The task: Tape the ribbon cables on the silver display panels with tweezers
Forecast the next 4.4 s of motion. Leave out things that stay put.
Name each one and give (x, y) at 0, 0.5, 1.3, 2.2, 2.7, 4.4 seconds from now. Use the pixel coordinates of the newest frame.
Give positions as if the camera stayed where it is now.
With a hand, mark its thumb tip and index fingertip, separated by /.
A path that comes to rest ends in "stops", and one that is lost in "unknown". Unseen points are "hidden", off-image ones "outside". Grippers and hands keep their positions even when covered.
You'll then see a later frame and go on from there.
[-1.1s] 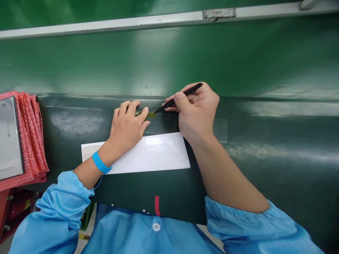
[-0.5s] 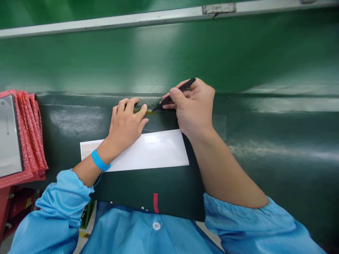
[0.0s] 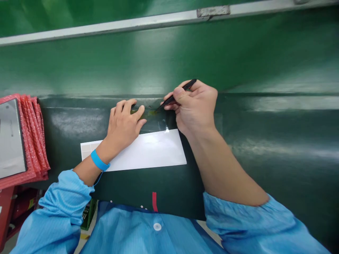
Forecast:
black tweezers: (176, 94) (237, 91) (244, 92) (236, 90) (230, 93) (214, 95)
small piece of yellow tape: (153, 113) (196, 109) (205, 107) (202, 103) (200, 105) (194, 103)
left hand: (142, 120)/(142, 109) (133, 119)/(132, 110) (164, 156)/(162, 133) (165, 159)/(166, 152) (166, 160)/(165, 157) (160, 151)/(152, 148)
right hand: (170, 85)/(177, 90) (232, 85)/(233, 89) (252, 82)/(240, 88) (247, 79)/(234, 86) (240, 81)/(230, 87) (222, 85)/(222, 89)

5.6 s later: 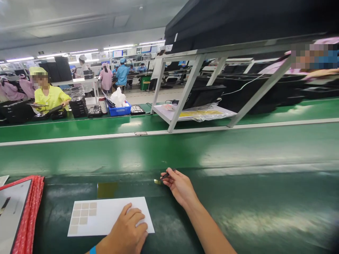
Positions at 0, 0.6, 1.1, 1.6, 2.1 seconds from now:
left hand: (147, 232)/(146, 232) (150, 240)/(143, 246) (140, 243)/(138, 252) (141, 239)/(137, 251) (148, 240)/(139, 253)

